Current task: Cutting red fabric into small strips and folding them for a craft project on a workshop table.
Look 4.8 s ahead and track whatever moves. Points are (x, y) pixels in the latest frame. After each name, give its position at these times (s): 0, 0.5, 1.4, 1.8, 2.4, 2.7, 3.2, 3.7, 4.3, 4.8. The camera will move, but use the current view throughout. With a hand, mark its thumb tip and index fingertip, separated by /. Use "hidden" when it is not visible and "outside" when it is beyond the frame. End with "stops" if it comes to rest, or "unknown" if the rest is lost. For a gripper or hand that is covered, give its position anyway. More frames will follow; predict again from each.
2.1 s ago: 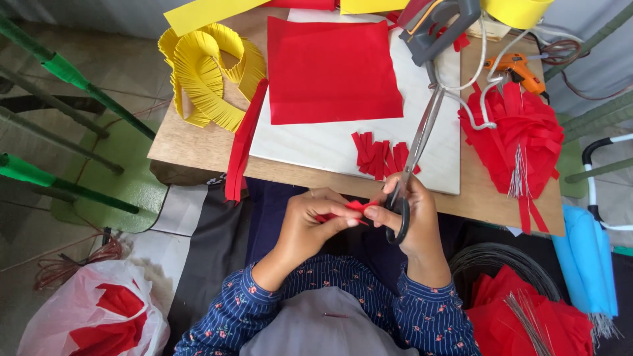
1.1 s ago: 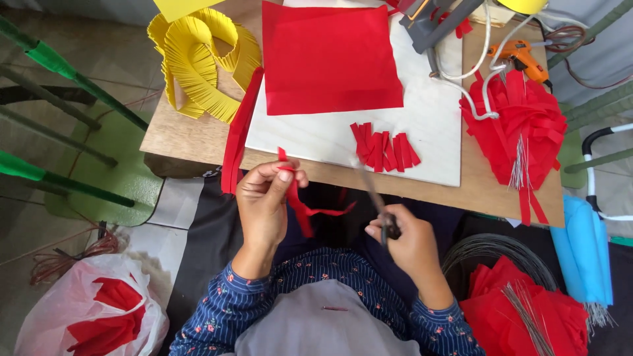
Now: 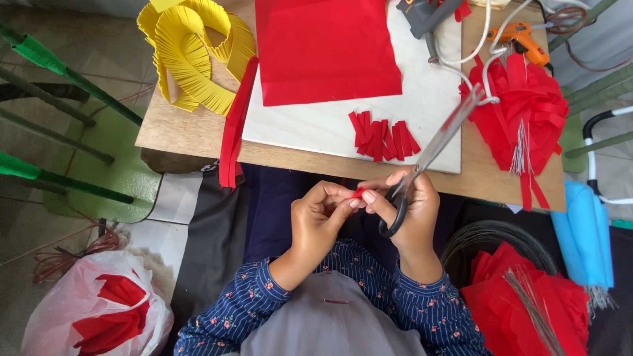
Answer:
black-handled scissors: (417, 170) (413, 166) (569, 144) (440, 147) (436, 106) (434, 105) (425, 110) (412, 99) (386, 86) (398, 78)
bunch of long red fabric strips: (357, 195) (357, 198) (423, 188) (379, 194) (376, 135) (377, 130) (370, 133) (357, 121) (335, 128) (344, 122)
left hand: (359, 200)/(354, 195) (364, 207)/(353, 195) (332, 242)/(342, 245) (366, 191)/(377, 168) (377, 140)/(384, 160) (372, 133)/(379, 152) (373, 138)/(377, 150) (356, 121)/(362, 135) (345, 118)/(353, 133) (353, 115)/(363, 127)
right hand: (365, 193)/(388, 184) (364, 192)/(389, 180) (479, 146)/(524, 146) (386, 183)/(413, 165) (382, 132)/(406, 120) (379, 129)/(405, 119) (372, 131)/(396, 122) (363, 120)/(381, 113) (345, 106)/(362, 100) (356, 96)/(371, 92)

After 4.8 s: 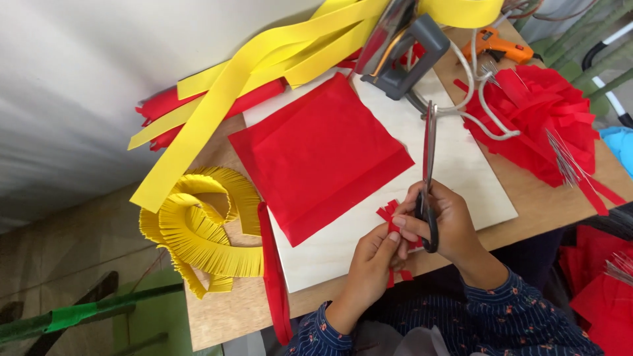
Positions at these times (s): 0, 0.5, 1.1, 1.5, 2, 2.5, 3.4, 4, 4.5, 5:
black-handled scissors: (427, 183) (436, 173) (383, 212) (386, 206) (457, 157) (452, 170) (465, 182) (528, 207) (462, 165) (514, 174)
bunch of long red fabric strips: (395, 247) (376, 256) (370, 262) (379, 257) (412, 242) (403, 243) (397, 247) (355, 247) (376, 247) (358, 250)
red fabric strip: hidden hidden hidden hidden (412, 187) (407, 196) (415, 204) (361, 196) (384, 206) (366, 201)
left hand: (398, 232)/(414, 240) (364, 220)/(381, 229) (340, 226)/(358, 233) (362, 226)/(378, 238) (414, 224)/(434, 229) (400, 218)/(419, 221) (394, 220)/(410, 210) (319, 214)/(325, 193) (346, 218)/(357, 194) (327, 222)/(334, 207)
right hand: (393, 218)/(407, 207) (418, 206)/(433, 189) (395, 228)/(396, 211) (408, 223)/(400, 205) (417, 191)/(437, 177) (418, 201)/(431, 189) (420, 212)/(437, 198) (446, 234)/(481, 216) (417, 209)/(442, 192) (443, 199)/(483, 188)

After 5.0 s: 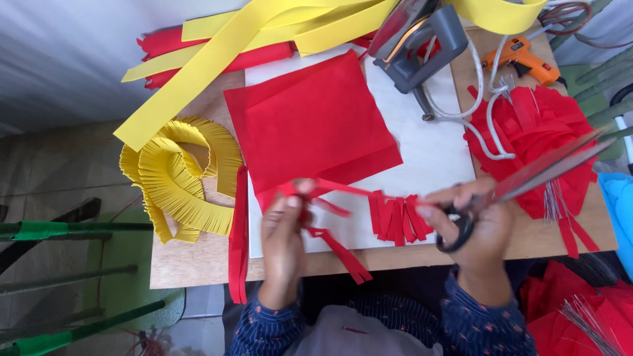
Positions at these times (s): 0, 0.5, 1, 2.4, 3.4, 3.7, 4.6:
black-handled scissors: (490, 198) (398, 235) (375, 168) (427, 198) (431, 182) (450, 169) (446, 175)
bunch of long red fabric strips: (321, 234) (362, 258) (354, 249) (361, 243) (365, 242) (360, 249) (364, 238)
red fabric strip: (341, 189) (371, 206) (366, 207) (368, 212) hidden hidden hidden
left hand: (298, 200)/(309, 187) (373, 221)/(390, 217) (365, 209)/(377, 216) (362, 190)/(386, 190) (379, 206)/(392, 214) (372, 205)/(387, 222) (372, 199)/(386, 199)
right hand: (416, 205)/(457, 204) (394, 256)/(405, 243) (370, 207)/(378, 180) (363, 210)/(397, 206) (381, 195)/(417, 188) (384, 202)/(426, 184) (383, 196)/(423, 180)

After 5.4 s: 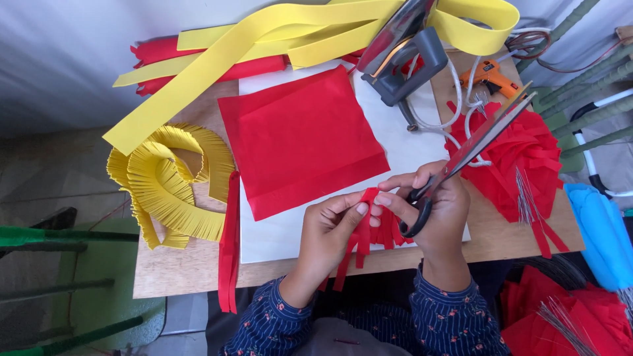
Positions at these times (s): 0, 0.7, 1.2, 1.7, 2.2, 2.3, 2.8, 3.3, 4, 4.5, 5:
black-handled scissors: (445, 174) (435, 172) (429, 173) (433, 187) (427, 171) (427, 172) (433, 182) (366, 200) (405, 206) (443, 197) (455, 177)
bunch of long red fabric strips: (360, 232) (363, 222) (361, 222) (362, 223) (362, 225) (362, 227) (363, 261) (331, 259) (350, 258) (352, 255) (349, 250)
red fabric strip: hidden hidden hidden hidden hidden hidden hidden hidden (362, 201) (370, 202) (381, 206)
left hand: (367, 207)/(374, 192) (364, 200)/(375, 191) (361, 198)/(374, 206) (362, 202)/(375, 204) (360, 207)/(371, 216) (361, 206)/(372, 216) (374, 221)/(390, 238) (315, 220)/(329, 232) (369, 212)/(366, 204) (376, 199)/(371, 201) (375, 205)/(368, 204)
right hand: (378, 192)/(415, 182) (372, 186)/(400, 183) (366, 187)/(396, 183) (368, 192)/(402, 192) (371, 194)/(401, 187) (370, 197)/(399, 188) (379, 211)/(407, 196) (361, 230)/(377, 213) (365, 218)/(392, 213) (383, 204)/(418, 202) (390, 195)/(425, 188)

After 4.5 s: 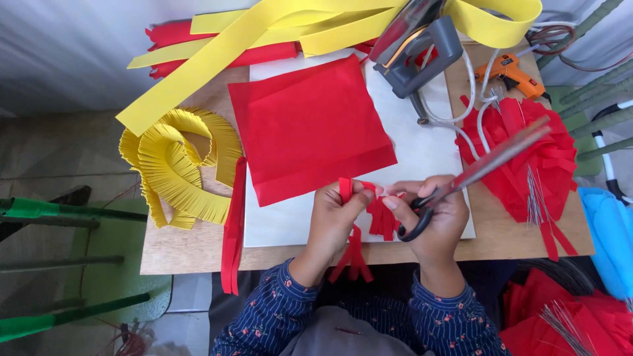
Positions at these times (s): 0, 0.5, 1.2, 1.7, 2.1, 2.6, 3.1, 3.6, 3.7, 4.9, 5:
black-handled scissors: (447, 190) (461, 170) (545, 242) (478, 191) (461, 190) (462, 190) (464, 194) (474, 189) (476, 188) (435, 189) (432, 186)
bunch of long red fabric strips: (352, 242) (349, 238) (346, 236) (377, 230) (383, 222) (385, 219) (382, 220) (385, 214) (385, 214) (372, 212) (371, 212)
red fabric strip: (373, 191) (383, 196) (396, 219) (388, 230) hidden hidden hidden hidden hidden hidden hidden
left hand: (379, 189)/(374, 190) (377, 195)/(370, 193) (298, 162)/(308, 183) (377, 195)/(394, 214) (382, 200)/(395, 212) (387, 206)/(399, 207) (385, 203)/(397, 197) (387, 208)/(395, 196) (387, 207)/(396, 195) (370, 198)/(384, 211) (365, 195)/(381, 209)
right hand: (386, 193)/(421, 193) (394, 185)/(429, 180) (471, 244)/(525, 227) (401, 221)/(434, 207) (389, 192)/(424, 189) (387, 194)/(428, 189) (392, 197)/(426, 191) (394, 192)/(430, 190) (395, 190)/(429, 189) (376, 184)/(407, 191) (370, 185)/(400, 190)

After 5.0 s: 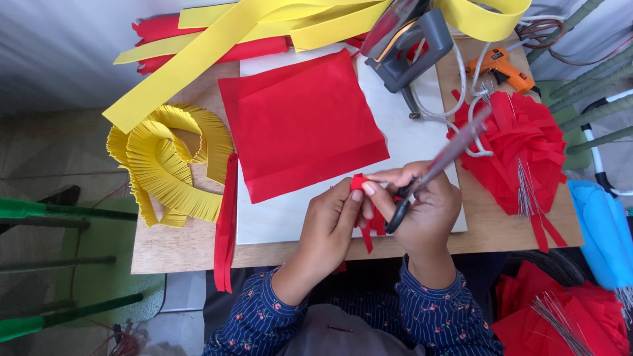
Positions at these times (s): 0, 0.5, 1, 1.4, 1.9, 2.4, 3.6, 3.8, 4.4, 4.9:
black-handled scissors: (423, 180) (429, 170) (361, 164) (414, 152) (442, 149) (508, 209) (516, 196) (561, 271) (436, 196) (433, 183)
bunch of long red fabric strips: (363, 208) (367, 206) (316, 242) (336, 237) (352, 227) (345, 218) (324, 233) (279, 230) (354, 214) (358, 212)
red fabric strip: hidden hidden hidden (373, 184) (379, 181) (382, 184) (386, 231) (427, 240) hidden hidden
left hand: (357, 190)/(374, 204) (367, 200)/(376, 222) (297, 203)/(309, 219) (336, 188)/(347, 206) (360, 169)/(374, 168) (329, 161)/(348, 149) (311, 187)/(328, 190) (246, 175)/(260, 165) (347, 204)/(372, 195) (359, 211)/(376, 202)
right hand: (362, 180)/(392, 185) (369, 192)/(401, 186) (369, 193)/(370, 175) (374, 161)/(401, 158) (392, 154)/(425, 154) (422, 211)/(475, 201) (463, 197)/(487, 177) (485, 296)/(535, 270) (363, 211)/(399, 210) (365, 209)/(400, 204)

